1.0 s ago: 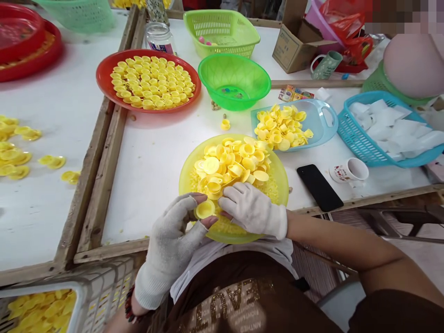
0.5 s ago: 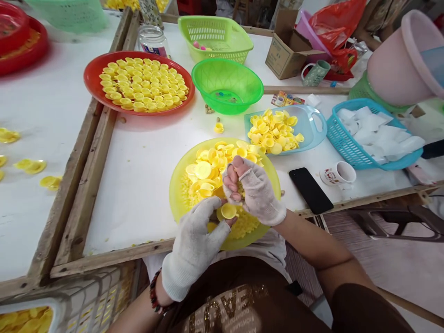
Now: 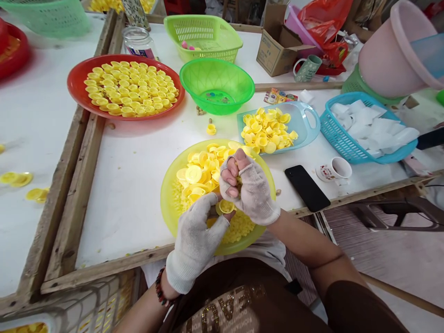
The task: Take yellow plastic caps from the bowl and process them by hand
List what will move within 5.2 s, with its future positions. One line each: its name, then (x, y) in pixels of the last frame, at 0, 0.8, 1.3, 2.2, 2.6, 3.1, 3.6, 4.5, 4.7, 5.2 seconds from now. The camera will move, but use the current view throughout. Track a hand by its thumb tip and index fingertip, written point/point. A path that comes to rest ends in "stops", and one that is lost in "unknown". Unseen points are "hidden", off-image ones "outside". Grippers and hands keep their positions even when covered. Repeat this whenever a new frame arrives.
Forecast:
yellow plastic cap: (226, 206) (82, 216) (49, 215) outside stops
yellow plastic cap: hidden hidden hidden (208, 221) (217, 216) (222, 214) (219, 210) (126, 199) outside outside
handful of small yellow beads: hidden hidden hidden (232, 198) (231, 194) (233, 191) (241, 185) hidden hidden hidden
left hand: (227, 213)/(223, 201) (85, 224)/(70, 212) unknown
right hand: (239, 148)/(237, 176) (224, 220)/(218, 220) (219, 235)/(211, 218) (227, 181)/(230, 200) (233, 163)/(225, 186) (237, 159)/(227, 183) (241, 163)/(235, 184) (225, 214)/(225, 214) (224, 219)/(223, 215) (225, 231)/(217, 222)

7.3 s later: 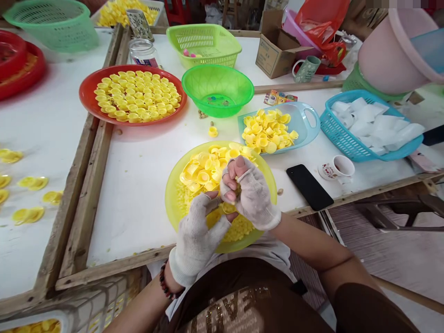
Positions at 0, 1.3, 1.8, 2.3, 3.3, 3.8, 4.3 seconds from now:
yellow plastic cap: (228, 206) (213, 209) (8, 212) (11, 202) stops
yellow plastic cap: hidden hidden hidden hidden (221, 206) (220, 205) (154, 213)
handful of small yellow beads: (237, 189) hidden hidden hidden (232, 186) (240, 176) hidden
left hand: (230, 214)/(216, 195) (215, 214)/(205, 207) (16, 207)/(11, 216) unknown
right hand: (240, 157)/(236, 179) (228, 198)/(227, 203) (232, 212)/(227, 210) (219, 229)/(222, 217) (234, 154)/(227, 175) (239, 163)/(238, 178) (227, 211)/(220, 212)

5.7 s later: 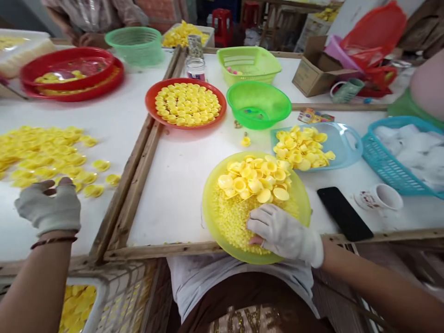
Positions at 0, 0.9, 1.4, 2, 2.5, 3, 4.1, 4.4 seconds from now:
yellow plastic cap: hidden (272, 211) (271, 213) (239, 205) hidden hidden (77, 198) (77, 198)
handful of small yellow beads: hidden (283, 194) hidden hidden hidden hidden hidden (272, 199)
right hand: (250, 239)/(249, 228) (291, 165)/(279, 183) (286, 177)/(279, 189) (268, 208)/(268, 214) (264, 242)/(256, 226) (251, 230)/(259, 230) (271, 166)/(266, 186) (274, 165)/(267, 185)

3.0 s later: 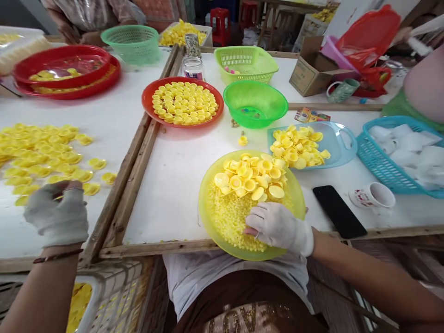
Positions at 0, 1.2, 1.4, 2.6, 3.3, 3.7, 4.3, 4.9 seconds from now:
yellow plastic cap: hidden (245, 207) (249, 208) (56, 201) (73, 201) stops
handful of small yellow beads: hidden hidden (264, 196) hidden (278, 200) (260, 195) hidden hidden
left hand: (86, 175)/(101, 176) (244, 213)/(241, 207) (249, 213)/(247, 205) (78, 198)/(61, 207) (213, 181)/(217, 182) (245, 204)/(245, 207) (245, 211)/(249, 197) (253, 211)/(245, 201)
right hand: (246, 228)/(254, 228) (263, 163)/(259, 184) (266, 162)/(260, 182) (249, 235)/(252, 228) (273, 174)/(270, 188) (262, 165)/(258, 184) (252, 197)/(253, 203) (248, 201)/(245, 195)

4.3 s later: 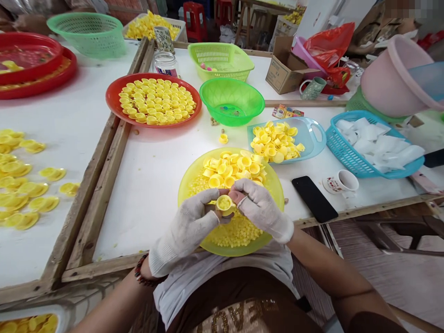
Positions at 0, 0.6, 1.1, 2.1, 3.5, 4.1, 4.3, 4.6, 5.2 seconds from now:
yellow plastic cap: (224, 203) (227, 204) (191, 200) (41, 203) stops
yellow plastic cap: hidden hidden hidden hidden (221, 210) (83, 216) (14, 246) (15, 245) (16, 242)
handful of small yellow beads: hidden hidden hidden hidden (243, 202) hidden hidden hidden (255, 196)
left hand: (226, 210)/(230, 195) (233, 209)/(226, 200) (195, 205)/(190, 193) (194, 190)/(200, 177) (221, 213)/(221, 207) (101, 216)/(89, 210) (45, 236)/(27, 237) unknown
right hand: (231, 194)/(234, 200) (227, 199)/(224, 194) (239, 219)/(235, 221) (230, 218)/(234, 221) (230, 208)/(232, 205) (240, 223)/(235, 217) (239, 228)/(233, 217) (232, 225)/(233, 222) (248, 170)/(246, 185)

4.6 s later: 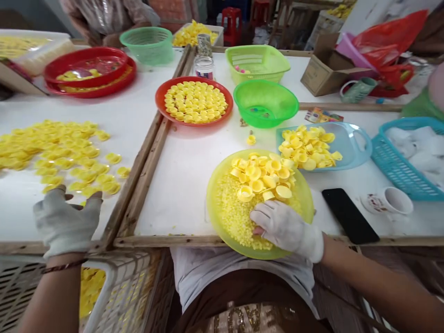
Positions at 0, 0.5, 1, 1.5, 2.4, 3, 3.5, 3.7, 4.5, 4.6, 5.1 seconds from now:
yellow plastic cap: hidden (249, 193) (258, 203) (258, 206) (159, 206) (107, 206) stops
yellow plastic cap: hidden hidden hidden hidden hidden hidden (268, 204) (269, 204) (81, 199) (44, 213) (63, 209)
yellow plastic cap: hidden hidden hidden hidden hidden hidden hidden hidden (266, 217) (265, 217) (260, 197)
handful of small yellow beads: hidden (286, 200) hidden hidden hidden (288, 200) (279, 193) (277, 193) hidden hidden hidden
right hand: (254, 225)/(256, 223) (282, 172)/(277, 187) (281, 158)/(275, 176) (261, 202)/(260, 207) (259, 233)/(258, 224) (285, 180)/(280, 193) (283, 159)/(276, 179) (280, 159)/(274, 178) (277, 219)/(274, 219) (272, 227)/(268, 223) (259, 225)/(258, 226)

